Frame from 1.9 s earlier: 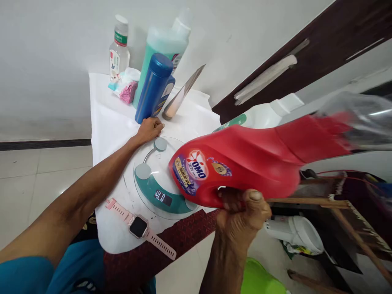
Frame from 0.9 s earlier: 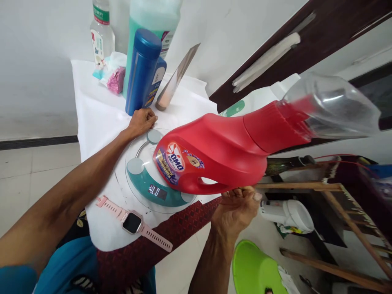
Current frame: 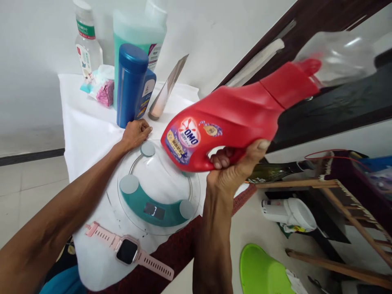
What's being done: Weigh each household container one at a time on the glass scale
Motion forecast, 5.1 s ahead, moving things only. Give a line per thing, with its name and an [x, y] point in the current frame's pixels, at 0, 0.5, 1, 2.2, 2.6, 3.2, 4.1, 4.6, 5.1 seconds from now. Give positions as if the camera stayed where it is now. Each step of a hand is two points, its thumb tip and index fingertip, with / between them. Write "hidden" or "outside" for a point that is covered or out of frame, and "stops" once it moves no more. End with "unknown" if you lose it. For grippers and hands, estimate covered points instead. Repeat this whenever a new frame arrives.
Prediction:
red OMO detergent bottle: [230, 124] [193, 103] [190, 100] stops
white detergent bottle with green label: [249, 117] [249, 117] [249, 117] [316, 185] [224, 172] [218, 164] [218, 164] [226, 162] [252, 123]
right hand: [265, 136]/[236, 152] [228, 107]/[202, 119] [229, 125]/[237, 124] [367, 217]/[330, 241] [257, 200]/[250, 223] [262, 204]/[238, 205] [280, 241]/[236, 195] [250, 192]/[246, 212] [281, 131]/[257, 147]

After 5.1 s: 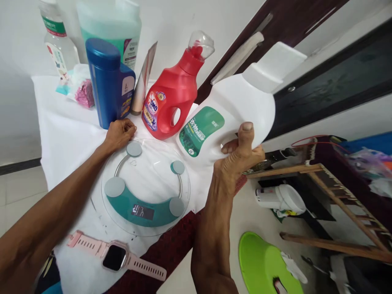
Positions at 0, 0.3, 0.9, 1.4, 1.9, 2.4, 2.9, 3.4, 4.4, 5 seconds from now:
white detergent bottle with green label: [230, 116] [212, 113] [208, 108] stops
dark green pump bottle: [267, 162] [267, 162] [267, 162] [267, 162] [266, 179] [187, 174] [184, 171] [181, 173] [181, 173] [178, 163]
left hand: [136, 130]/[134, 133] [136, 129]/[134, 132] [136, 129]/[134, 132] [135, 130]/[134, 131] [135, 130]/[135, 131] [134, 130]/[135, 132] [135, 130]/[134, 132] [134, 131]/[135, 132] [133, 131]/[132, 133] [120, 146]/[121, 148]
right hand: [255, 121]/[237, 140] [234, 112]/[218, 124] [220, 130]/[239, 129] [241, 155]/[267, 162] [245, 168]/[259, 167] [159, 183]/[176, 165] [157, 184]/[178, 159] [223, 200]/[211, 200] [180, 194]/[217, 167] [150, 168]/[176, 151]

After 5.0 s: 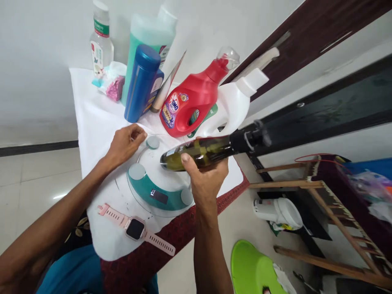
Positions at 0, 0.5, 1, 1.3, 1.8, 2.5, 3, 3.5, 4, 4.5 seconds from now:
white detergent bottle with green label: [228, 109] [228, 109] [228, 109] [228, 109] [228, 109] [228, 109] [228, 110] [285, 145] [220, 153] [223, 142]
dark green pump bottle: [205, 152] [148, 113] [139, 109] [137, 108] [148, 104] [148, 103] [147, 103] stops
left hand: [146, 136]/[145, 137] [132, 140]/[122, 125] [133, 140]/[125, 126] [135, 134]/[125, 125] [146, 131]/[133, 128] [146, 130]/[134, 128] [146, 131]/[133, 127] [145, 132]/[134, 124] [143, 133]/[135, 122] [142, 134]/[135, 122]
right hand: [180, 153]/[201, 143] [130, 110]/[154, 96] [121, 122]/[147, 100] [192, 141]/[207, 133] [207, 146]/[212, 144] [205, 131]/[211, 132] [232, 112]/[223, 124] [300, 158]/[279, 182] [250, 175]/[233, 197] [286, 169]/[235, 175]

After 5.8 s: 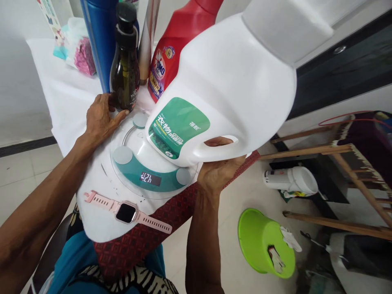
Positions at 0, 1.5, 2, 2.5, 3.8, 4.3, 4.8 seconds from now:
red OMO detergent bottle: [178, 45] [178, 45] [178, 45] [177, 60] [206, 124] stops
white detergent bottle with green label: [224, 98] [298, 130] [298, 132] [308, 133] stops
right hand: [247, 143]/[213, 146] [306, 134]/[302, 140] [309, 121]/[307, 128] [201, 43]/[196, 71] [247, 138]/[224, 161] [243, 152]/[224, 174] [220, 160]/[213, 181]

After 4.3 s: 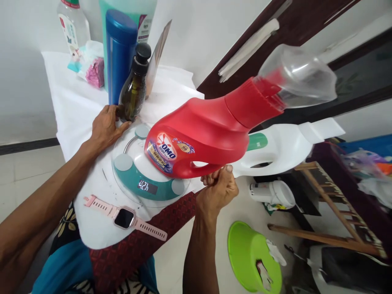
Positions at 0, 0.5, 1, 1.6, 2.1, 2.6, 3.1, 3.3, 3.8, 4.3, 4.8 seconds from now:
red OMO detergent bottle: [202, 137] [202, 137] [202, 137] [200, 133] [238, 129] [238, 132] [240, 131] stops
dark green pump bottle: [132, 93] [130, 89] [130, 89] [128, 88] [127, 88] [126, 90] [128, 91] [131, 91] [130, 87] [119, 70] [165, 137]
left hand: [129, 124]/[121, 112] [126, 125]/[120, 116] [126, 125]/[120, 118] [126, 125]/[120, 119] [127, 124]/[118, 118] [127, 124]/[118, 117] [127, 125]/[119, 116] [130, 122]/[120, 113] [138, 112]/[120, 97] [140, 116]/[117, 86] [168, 162]/[158, 146]
right hand: [230, 162]/[215, 181] [212, 169]/[205, 189] [219, 173]/[205, 182] [218, 157]/[202, 167] [264, 148]/[236, 166] [254, 133]/[238, 150] unknown

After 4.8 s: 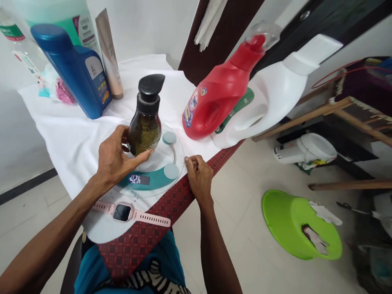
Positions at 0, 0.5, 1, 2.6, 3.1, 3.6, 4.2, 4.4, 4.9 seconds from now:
dark green pump bottle: [145, 129] [149, 129] [147, 129] [184, 79] [196, 67] [198, 77] stops
blue shampoo bottle: [80, 75] [80, 75] [80, 75] [80, 75] [80, 75] [80, 75] [80, 75] [81, 73] [68, 69]
left hand: [149, 151]/[131, 139] [152, 153]/[134, 130] [87, 144]/[84, 140] [191, 98]/[180, 81] [200, 88]/[190, 75] [190, 91]/[186, 75] [95, 97]/[52, 74] [97, 89]/[65, 71] [86, 81]/[56, 68]
right hand: [186, 157]/[187, 164] [192, 151]/[192, 159] [187, 152]/[189, 163] [199, 155]/[196, 163] [200, 153]/[198, 163] [201, 154]/[198, 164] [198, 154]/[195, 163] stops

